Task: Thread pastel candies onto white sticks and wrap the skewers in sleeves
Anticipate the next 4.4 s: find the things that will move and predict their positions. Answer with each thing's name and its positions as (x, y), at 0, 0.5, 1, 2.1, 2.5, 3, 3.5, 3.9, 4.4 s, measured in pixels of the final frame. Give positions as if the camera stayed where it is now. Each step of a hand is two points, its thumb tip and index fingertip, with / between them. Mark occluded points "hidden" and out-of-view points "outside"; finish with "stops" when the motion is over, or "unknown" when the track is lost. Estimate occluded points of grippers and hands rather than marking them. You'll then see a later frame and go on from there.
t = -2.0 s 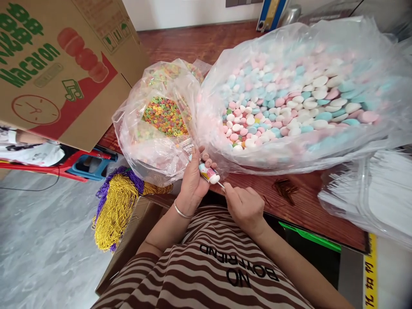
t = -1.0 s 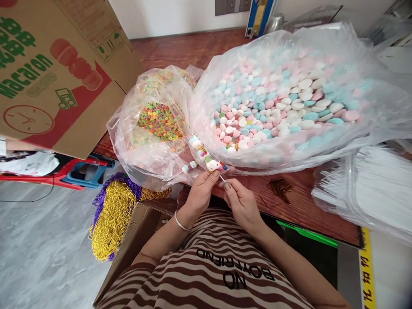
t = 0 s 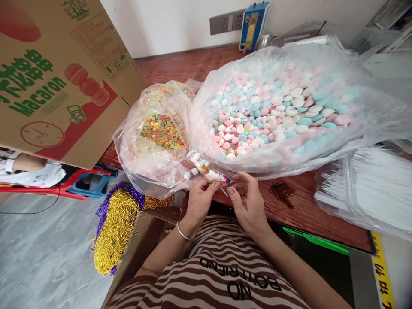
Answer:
pastel candy skewer: (204, 167) (212, 178) (219, 163) (221, 171) (222, 170) (210, 168) (255, 181) (257, 182) (256, 175)
clear printed sleeve: (202, 165) (211, 177) (218, 160) (220, 167) (221, 166) (209, 166) (258, 180) (260, 181) (259, 172)
left hand: (223, 182)/(223, 181) (222, 183)/(225, 183) (226, 184)/(228, 190) (230, 193)/(232, 190) (231, 191)/(230, 190) (218, 182)/(217, 184) (230, 188)/(238, 187) (235, 193)/(240, 187) (245, 190)/(239, 187)
right hand: (228, 187)/(230, 177) (224, 190)/(219, 185) (227, 185)/(227, 187) (229, 191)/(228, 198) (225, 188)/(224, 199) (279, 213)/(274, 212) (253, 205)/(251, 208) (238, 193)/(240, 200) (242, 194)/(238, 192)

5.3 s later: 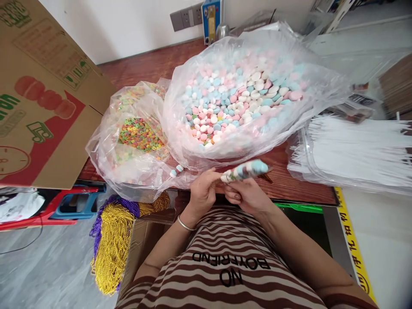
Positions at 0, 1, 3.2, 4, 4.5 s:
pastel candy skewer: (243, 172) (182, 173) hidden hidden hidden
clear printed sleeve: (246, 171) (180, 169) hidden hidden hidden
clear printed sleeve: hidden hidden (385, 38) (195, 182) (193, 182)
left hand: (221, 180)/(224, 177) (177, 180)/(193, 180) unknown
right hand: (222, 178)/(229, 185) (199, 205)/(204, 209) (373, 39)/(389, 50) (207, 183)/(212, 184) (207, 179)/(217, 189)

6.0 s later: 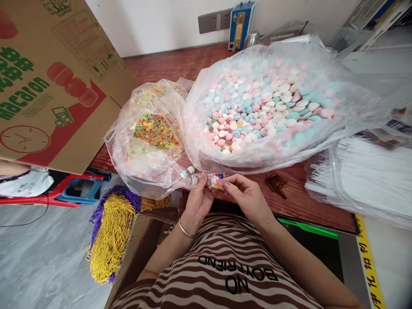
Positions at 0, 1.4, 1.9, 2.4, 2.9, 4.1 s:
pastel candy skewer: (187, 173) (187, 173) (184, 174) (181, 166) (193, 179) (204, 186)
clear printed sleeve: (207, 180) (171, 178) (137, 188) (136, 187) (166, 178) (170, 176)
left hand: (207, 174)/(205, 176) (172, 170)/(173, 180) (135, 179)/(141, 191) (130, 178)/(138, 190) (163, 170)/(167, 181) (173, 169)/(176, 173)
right hand: (222, 182)/(222, 187) (223, 182)/(217, 172) (191, 172)/(190, 172) (185, 168)/(183, 169) (224, 178)/(225, 177) (236, 199)/(230, 189)

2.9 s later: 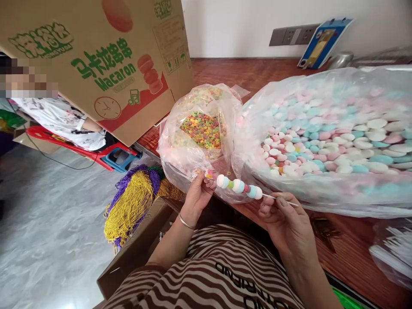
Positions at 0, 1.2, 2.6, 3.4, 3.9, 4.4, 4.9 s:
pastel candy skewer: (239, 186) (246, 198) (252, 194) (258, 191) (254, 190) (256, 187) (255, 186)
clear printed sleeve: (203, 174) (210, 175) (232, 164) (242, 164) (239, 169) (239, 166) (244, 174)
left hand: (203, 167)/(203, 178) (217, 169)/(216, 174) (244, 169)/(240, 162) (256, 163)/(256, 167) (235, 151)/(246, 150) (251, 155)/(252, 159) (246, 155)/(253, 154)
right hand: (276, 199)/(275, 198) (277, 225)/(274, 213) (265, 224)/(259, 222) (263, 216)/(253, 214) (264, 216)/(254, 223) (262, 212)/(252, 212) (262, 209)/(256, 204)

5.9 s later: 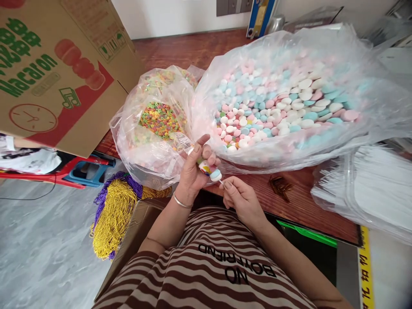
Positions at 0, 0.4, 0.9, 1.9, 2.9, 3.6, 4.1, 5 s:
pastel candy skewer: (208, 167) (208, 170) (213, 160) (217, 160) (214, 165) (216, 163) (217, 164) (211, 159)
clear printed sleeve: (195, 154) (199, 157) (204, 150) (208, 149) (203, 155) (208, 154) (214, 157) (209, 153)
left hand: (200, 137)/(207, 139) (188, 137)/(205, 144) (219, 145)/(225, 153) (219, 147)/(227, 154) (214, 145)/(210, 154) (217, 157)/(218, 152) (227, 155)/(223, 156) (228, 158)/(228, 163)
right hand: (226, 184)/(220, 191) (222, 191)/(221, 200) (225, 182)/(224, 186) (227, 181)/(226, 183) (232, 187)/(228, 191) (233, 183)/(229, 188) (228, 186)/(223, 190) (225, 184)/(222, 188)

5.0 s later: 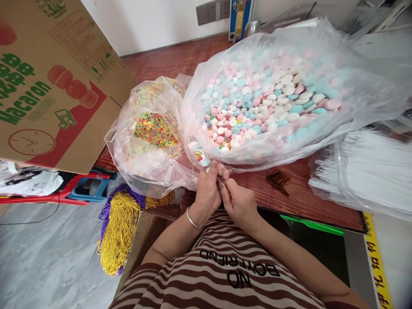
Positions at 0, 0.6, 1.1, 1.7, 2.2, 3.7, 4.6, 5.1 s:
pastel candy skewer: (204, 162) (210, 160) (216, 165) (213, 159) (216, 157) (212, 156) (213, 162) (216, 175)
clear printed sleeve: (201, 157) (207, 156) (213, 162) (210, 155) (214, 155) (211, 154) (211, 158) (216, 175)
left hand: (219, 160)/(221, 164) (224, 173)/(223, 183) (230, 184)/(230, 187) (230, 175)/(238, 172) (229, 174)/(231, 169) (221, 172)/(229, 174) (226, 179)/(227, 182) (225, 191)/(225, 193)
right hand: (221, 185)/(219, 190) (225, 184)/(222, 186) (234, 180)/(231, 176) (232, 178)/(227, 184) (231, 174)/(231, 177) (225, 184)/(222, 187) (221, 180)/(222, 189) (301, 202)/(295, 200)

